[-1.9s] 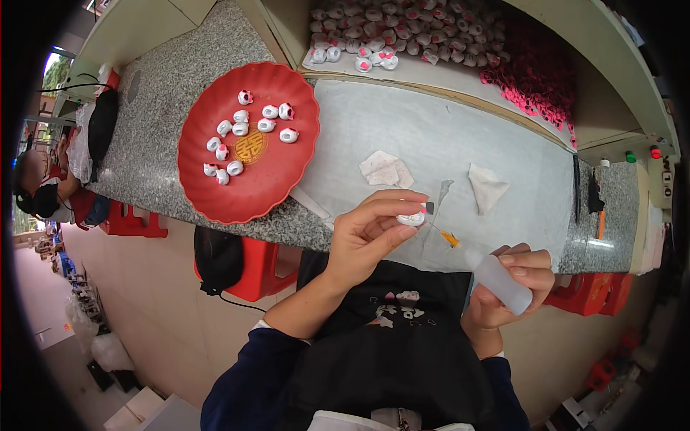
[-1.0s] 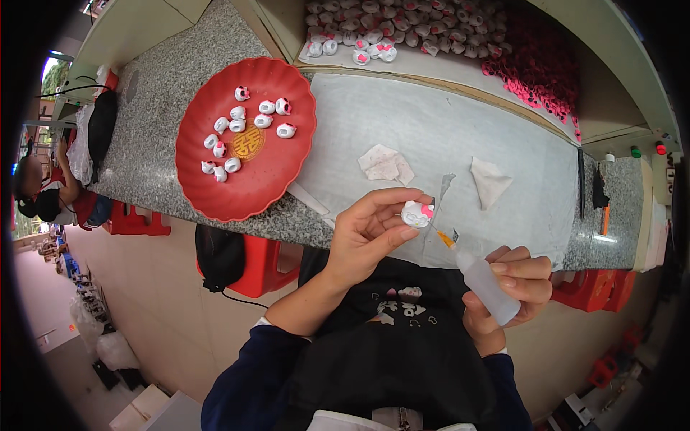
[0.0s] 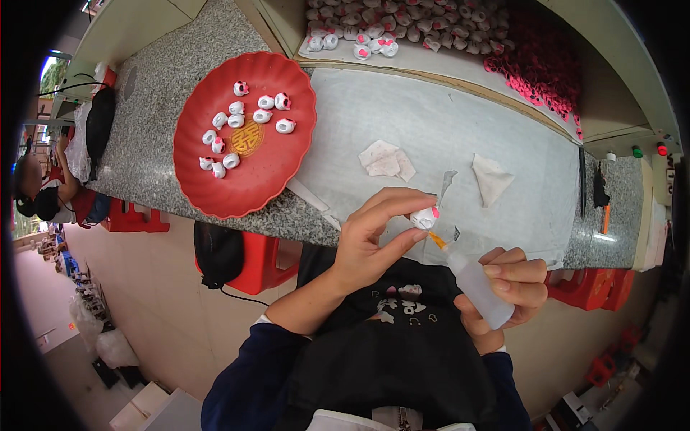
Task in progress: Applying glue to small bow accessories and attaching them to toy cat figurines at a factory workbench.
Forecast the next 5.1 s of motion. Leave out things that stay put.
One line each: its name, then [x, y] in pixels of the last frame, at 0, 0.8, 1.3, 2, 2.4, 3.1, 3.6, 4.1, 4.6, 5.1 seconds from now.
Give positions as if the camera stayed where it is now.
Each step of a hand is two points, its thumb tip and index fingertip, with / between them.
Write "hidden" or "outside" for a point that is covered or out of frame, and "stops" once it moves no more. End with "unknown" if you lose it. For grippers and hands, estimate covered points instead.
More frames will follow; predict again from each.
translucent glue bottle with orange nozzle: [479, 290] [508, 77] [518, 166] [479, 226] [464, 237] [468, 236] [466, 238] [463, 234] [464, 233] [478, 213]
white cat head figurine: [424, 218] [372, 177] [398, 182] [426, 216] [422, 218] [430, 227] [428, 233] [421, 228] [416, 231] [316, 172]
tiny pink and black accessory: hidden hidden [476, 157] [426, 222] [425, 229] hidden hidden hidden hidden hidden
left hand: [420, 236]/[428, 202] [376, 196]/[367, 155] [399, 204]/[395, 163] [416, 230]/[427, 201] [412, 232]/[419, 202] [416, 240]/[428, 214] [418, 245]/[426, 220] [413, 241]/[418, 215] [416, 248]/[420, 221] [363, 109]/[365, 81]
right hand: [441, 302]/[500, 289] [507, 82]/[510, 68] [483, 164]/[489, 160] [439, 224]/[446, 217] [431, 240]/[447, 208] [431, 240]/[434, 213] [432, 241]/[436, 216] [427, 243]/[430, 216] [430, 239]/[429, 217] [452, 220]/[468, 169]

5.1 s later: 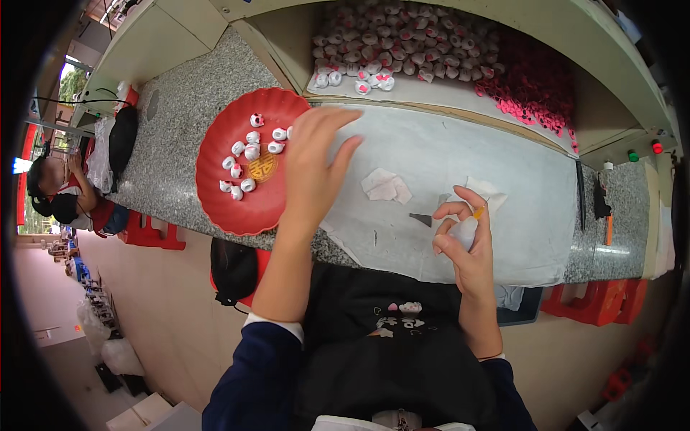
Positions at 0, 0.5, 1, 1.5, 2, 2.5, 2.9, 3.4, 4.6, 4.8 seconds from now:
translucent glue bottle with orange nozzle: [465, 231] [493, 237] [508, 256] [466, 294] [462, 295] [464, 297] [462, 295] [466, 289] [486, 114] [482, 100]
white cat head figurine: [322, 198] [251, 160] stops
white cat head figurine: hidden [422, 103] [405, 219] [406, 228] [407, 229] [408, 231] [410, 232] [411, 228] [348, 193] [356, 194]
left hand: [357, 142]/[356, 117] [429, 109]/[424, 96] [395, 229]/[404, 206] [399, 241]/[403, 205] [401, 244]/[405, 208] [401, 244]/[406, 210] [405, 249]/[410, 214] [406, 245]/[412, 215] [350, 210]/[341, 176] [356, 211]/[349, 175]
right hand: [439, 239]/[455, 191] [488, 250]/[491, 217] [503, 272]/[526, 242] [433, 318]/[483, 293] [433, 317]/[483, 292] [436, 311]/[487, 295] [435, 311]/[486, 294] [436, 308]/[484, 287] [486, 117]/[483, 99] [483, 105]/[481, 90]

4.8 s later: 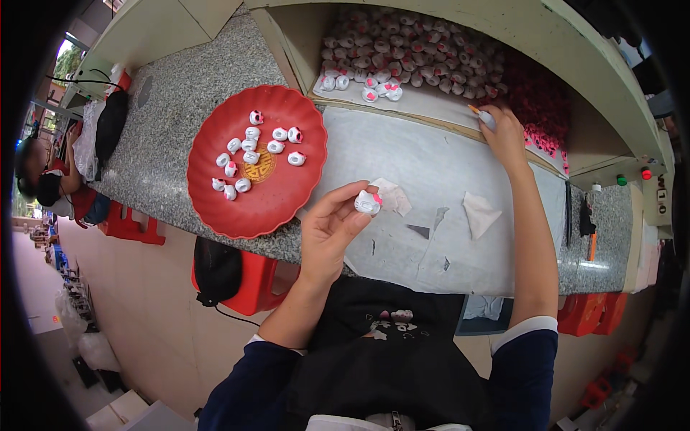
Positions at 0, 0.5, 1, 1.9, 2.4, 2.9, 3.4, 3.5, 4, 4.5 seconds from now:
translucent glue bottle with orange nozzle: [486, 120] [484, 146] [477, 244] [460, 255] [456, 264] [458, 266] [459, 267] [460, 268] [456, 243] [477, 252]
white cat head figurine: [368, 203] [371, 200] [398, 220] [410, 243] [419, 262] [423, 258] [427, 263] [429, 266] [256, 203] [256, 203]
tiny pink and black accessory: hidden hidden [444, 233] [414, 250] hidden hidden hidden hidden hidden hidden
left hand: [367, 219]/[362, 183] [365, 213]/[361, 180] [393, 236]/[392, 203] [414, 257]/[417, 233] [407, 272]/[419, 250] [414, 268]/[421, 246] [415, 276]/[419, 257] [414, 276]/[420, 256] [302, 190]/[288, 163] [398, 101]/[399, 92]
right hand: [487, 124]/[487, 110] [483, 146]/[479, 131] [447, 236]/[453, 227] [427, 254]/[442, 240] [421, 274]/[428, 246] [424, 268]/[429, 245] [427, 274]/[429, 251] [428, 276]/[432, 252] [424, 248]/[434, 206] [470, 262]/[479, 234]

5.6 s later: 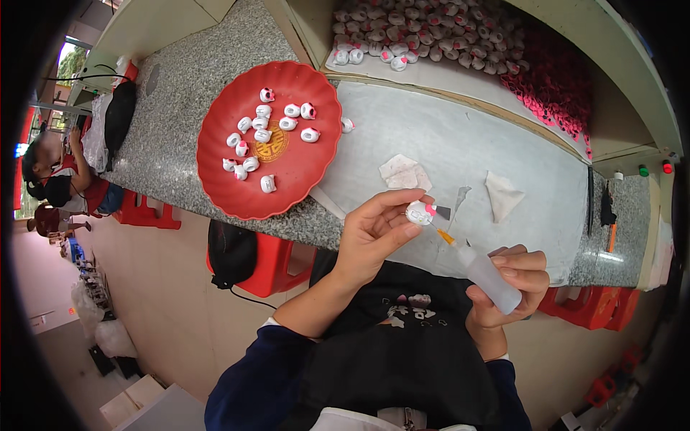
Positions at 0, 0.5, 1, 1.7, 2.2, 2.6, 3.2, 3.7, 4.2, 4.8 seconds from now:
translucent glue bottle with orange nozzle: [488, 279] [481, 278] [481, 283] [477, 280] [473, 279] [474, 278] [550, 115] [535, 104] [480, 211] [465, 222]
white cat head figurine: [420, 213] [420, 215] [418, 216] [415, 215] [419, 219] [418, 216] [370, 191] [378, 186] [436, 221] [419, 218]
left hand: [417, 230]/[419, 193] [417, 233]/[419, 196] [414, 233]/[418, 195] [413, 231]/[415, 195] [419, 237]/[424, 205] [417, 234]/[426, 205] [368, 209]/[363, 171] [379, 206]/[376, 168] [437, 234]/[445, 198] [422, 232]/[423, 197]
right hand: [458, 297]/[505, 274] [452, 294]/[497, 275] [454, 295]/[499, 281] [453, 290]/[496, 277] [447, 290]/[491, 278] [448, 287]/[489, 275] [534, 116]/[539, 105] [524, 102]/[529, 99] [446, 208]/[452, 203] [433, 213]/[445, 203]

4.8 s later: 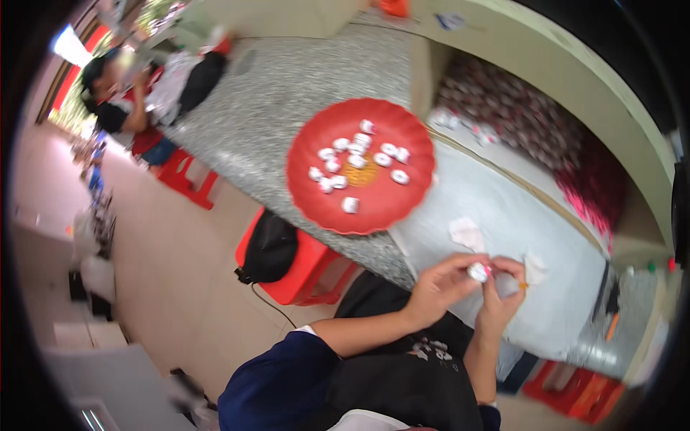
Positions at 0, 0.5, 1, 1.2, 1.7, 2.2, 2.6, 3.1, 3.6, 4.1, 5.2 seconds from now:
translucent glue bottle with orange nozzle: [507, 284] [526, 289] [514, 290] [513, 291] [503, 296] [503, 298] [501, 298] [538, 294] [500, 303] [559, 307] [543, 306]
white cat head figurine: [479, 272] [478, 265] [480, 274] [482, 276] [480, 284] [481, 283] [478, 283] [463, 256] [473, 264] [483, 272] [366, 169]
white cat head figurine: [440, 181] [440, 181] [440, 181] [440, 181] [440, 181] [440, 181] [440, 181] [440, 181] [440, 181] [440, 181] [460, 188]
tiny pink and black accessory: hidden [496, 273] [478, 282] [477, 283] [476, 286] [475, 289] [475, 292] [464, 262] [471, 269] [478, 277] hidden
folded white tissue: [535, 267] [535, 267] [535, 267] [535, 267] [535, 267] [535, 267] [535, 267] [535, 267] [486, 275] [551, 279] [551, 279]
left hand: [475, 284]/[483, 257] [469, 281]/[476, 249] [470, 287]/[479, 266] [472, 293]/[482, 269] [467, 294]/[479, 275] [467, 292]/[479, 273] [466, 293]/[474, 273] [455, 260]/[460, 242] [472, 277]/[479, 259] [472, 274]/[483, 260] [434, 175]/[436, 173]
right hand: [484, 272]/[495, 267] [502, 281]/[507, 280] [487, 287]/[493, 284] [487, 286]/[493, 283] [474, 298]/[487, 275] [478, 295]/[485, 277] [476, 295]/[483, 275] [515, 281]/[521, 267] [487, 289]/[496, 279] [553, 293]/[565, 283] [528, 299]/[554, 277]

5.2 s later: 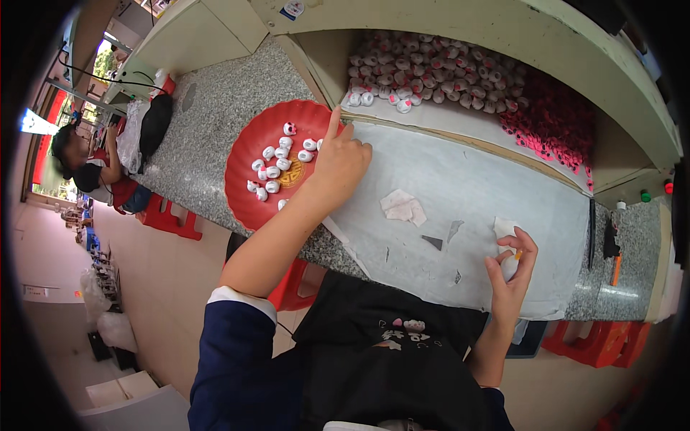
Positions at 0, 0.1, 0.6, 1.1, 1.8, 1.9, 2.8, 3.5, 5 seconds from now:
translucent glue bottle with orange nozzle: [510, 265] [512, 266] [499, 267] [477, 301] [466, 302] [466, 303] [467, 301] [468, 300] [538, 166]
white cat head figurine: [378, 161] [380, 161] [430, 224] [423, 242] [424, 243] [422, 244] [426, 248] [422, 244] [395, 224]
left hand: [356, 156]/[358, 152] [371, 167]/[378, 159] [430, 241]/[435, 213] [418, 257]/[420, 224] [420, 258]/[421, 227] [419, 260]/[424, 228] [424, 262]/[429, 232] [418, 258]/[423, 234] [393, 238]/[389, 205]
right hand: [491, 261]/[516, 231] [494, 261]/[518, 235] [488, 277]/[503, 260] [454, 310]/[497, 294] [437, 313]/[482, 299] [435, 311]/[480, 298] [437, 310]/[482, 298] [442, 308]/[484, 294] [519, 164]/[524, 162]

